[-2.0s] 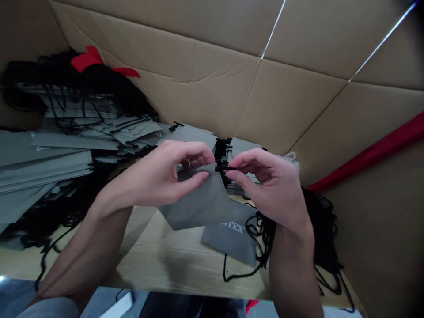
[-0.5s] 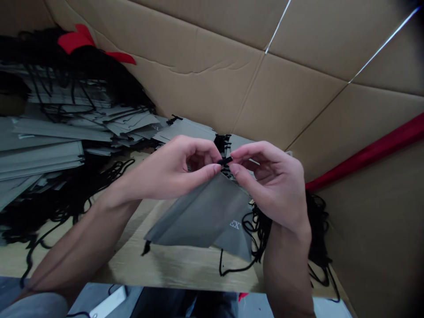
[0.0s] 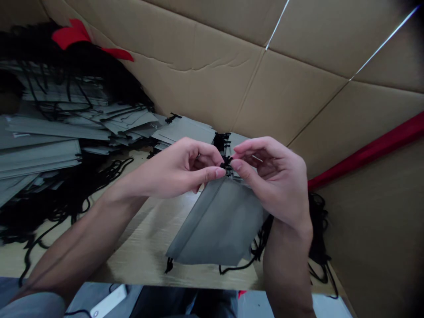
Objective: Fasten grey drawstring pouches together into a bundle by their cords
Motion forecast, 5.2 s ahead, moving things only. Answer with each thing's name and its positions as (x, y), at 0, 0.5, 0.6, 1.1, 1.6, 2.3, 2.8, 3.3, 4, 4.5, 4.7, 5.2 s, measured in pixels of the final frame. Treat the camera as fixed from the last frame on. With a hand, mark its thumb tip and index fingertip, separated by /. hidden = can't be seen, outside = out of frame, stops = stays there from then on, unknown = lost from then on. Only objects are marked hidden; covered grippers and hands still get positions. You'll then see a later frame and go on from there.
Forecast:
grey drawstring pouch: (217, 223) (229, 181) (228, 187) (227, 239) (224, 232) (234, 199) (239, 196) (238, 194) (219, 191) (224, 157) (220, 176) (220, 195)
left hand: (235, 180)/(222, 179) (204, 136)/(198, 138) (202, 142)/(194, 139) (240, 183)/(239, 172) (239, 187)/(221, 183) (219, 189)/(214, 178) (208, 190)/(204, 194) (206, 195)/(203, 195) (221, 171)/(230, 180) (222, 184)/(240, 176) (233, 179)/(237, 148) (234, 165)/(234, 162)
right hand: (231, 162)/(235, 155) (245, 223)/(210, 214) (243, 213)/(217, 214) (222, 184)/(230, 202) (223, 188)/(217, 201) (244, 167)/(253, 180) (249, 154)/(264, 167) (250, 154)/(262, 167) (223, 203)/(220, 165) (207, 187)/(214, 153) (211, 176)/(224, 168) (215, 183)/(233, 176)

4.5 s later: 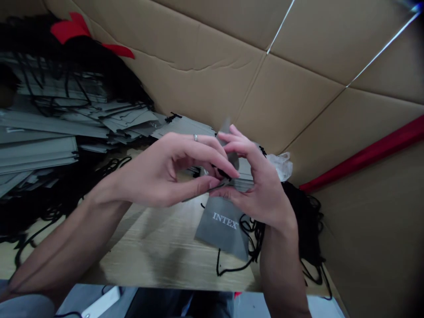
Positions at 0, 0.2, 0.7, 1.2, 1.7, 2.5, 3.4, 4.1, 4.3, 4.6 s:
grey drawstring pouch: (227, 159) (222, 178) (221, 197) (215, 190) (207, 199) (208, 197) (213, 204) (209, 195) (208, 202) (209, 201)
left hand: (224, 186)/(243, 178) (236, 181)/(240, 150) (237, 167)/(237, 164) (239, 172)/(236, 163) (235, 177)/(236, 172) (239, 174)/(240, 161) (234, 176)/(239, 173) (224, 178)/(227, 182) (226, 178)/(224, 184) (224, 179)/(221, 185)
right hand: (208, 188)/(217, 154) (212, 177)/(226, 170) (217, 184)/(234, 178) (241, 170)/(251, 146) (237, 167)/(241, 163) (242, 165)/(250, 160) (242, 177)/(242, 175) (236, 178)/(234, 177) (236, 179)/(233, 176) (238, 179)/(233, 181)

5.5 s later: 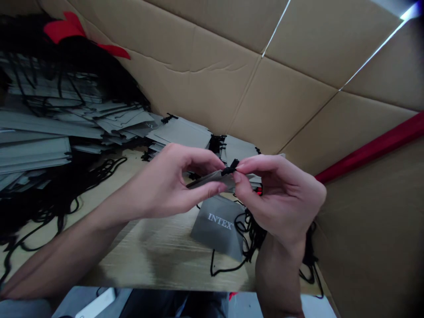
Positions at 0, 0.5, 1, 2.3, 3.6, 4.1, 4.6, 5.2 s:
grey drawstring pouch: (205, 183) (187, 216) (179, 201) (166, 213) (162, 213) (160, 213) stops
left hand: (226, 185)/(226, 181) (206, 176)/(218, 191) (203, 176)/(208, 192) (195, 175)/(199, 194) (192, 171)/(198, 191) (194, 171)/(195, 192) (192, 170)/(196, 191) (192, 165)/(194, 184)
right hand: (237, 176)/(239, 176) (224, 187)/(228, 184) (223, 194)/(230, 175) (220, 187)/(230, 185) (223, 183)/(223, 182) (226, 183)/(223, 175) (220, 177)/(227, 191) (237, 173)/(227, 186)

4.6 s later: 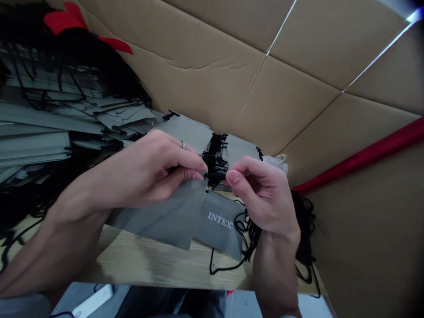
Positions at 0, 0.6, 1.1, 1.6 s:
right hand: (223, 175)/(229, 189) (242, 171)/(230, 185) (227, 160)/(241, 189) (210, 191)/(213, 165)

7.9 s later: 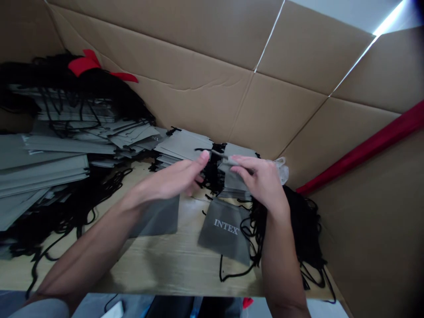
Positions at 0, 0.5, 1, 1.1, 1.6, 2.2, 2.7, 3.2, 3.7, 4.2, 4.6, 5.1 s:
grey drawstring pouch: (224, 161) (209, 194) (204, 175) (197, 177) (192, 189) (191, 193) (198, 193) (203, 174) (196, 188) (188, 198) (189, 194) (185, 205)
left hand: (211, 155)/(207, 180) (203, 174)/(208, 169) (204, 172)/(208, 165) (211, 170)/(216, 164) (206, 163)/(213, 161) (205, 161)/(209, 164) (205, 164)/(211, 159) (207, 163)/(209, 159) (206, 168)/(210, 165) (203, 175)/(207, 179) (204, 179)/(204, 181) (204, 182)/(204, 181)
right hand: (232, 166)/(227, 160) (238, 172)/(241, 150) (221, 175)/(232, 168) (211, 176)/(225, 168) (205, 169)/(213, 162) (213, 166)/(212, 155) (214, 164)/(212, 158) (214, 168)/(211, 162) (216, 171)/(211, 166) (214, 178)/(210, 176) (214, 184)/(209, 179) (213, 183)/(214, 178)

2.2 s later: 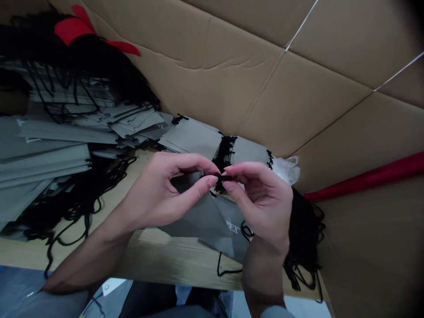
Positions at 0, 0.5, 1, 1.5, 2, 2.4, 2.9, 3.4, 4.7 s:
grey drawstring pouch: (197, 216) (205, 218) (212, 193) (204, 209) (194, 217) (195, 212) (190, 228) (205, 192) (191, 196)
left hand: (216, 177)/(219, 180) (216, 181)/(223, 176) (217, 179)/(221, 177) (215, 184)/(221, 185) (211, 191)/(216, 197) (212, 194)/(213, 200) (212, 199)/(213, 201) (217, 179)/(222, 182) (210, 179)/(220, 183)
right hand: (224, 182)/(225, 173) (226, 179)/(225, 177) (225, 183)/(223, 181) (227, 186)/(222, 184) (223, 193)/(219, 193) (222, 199)/(218, 195) (222, 199)/(224, 197) (233, 185)/(236, 183) (224, 190)/(226, 172)

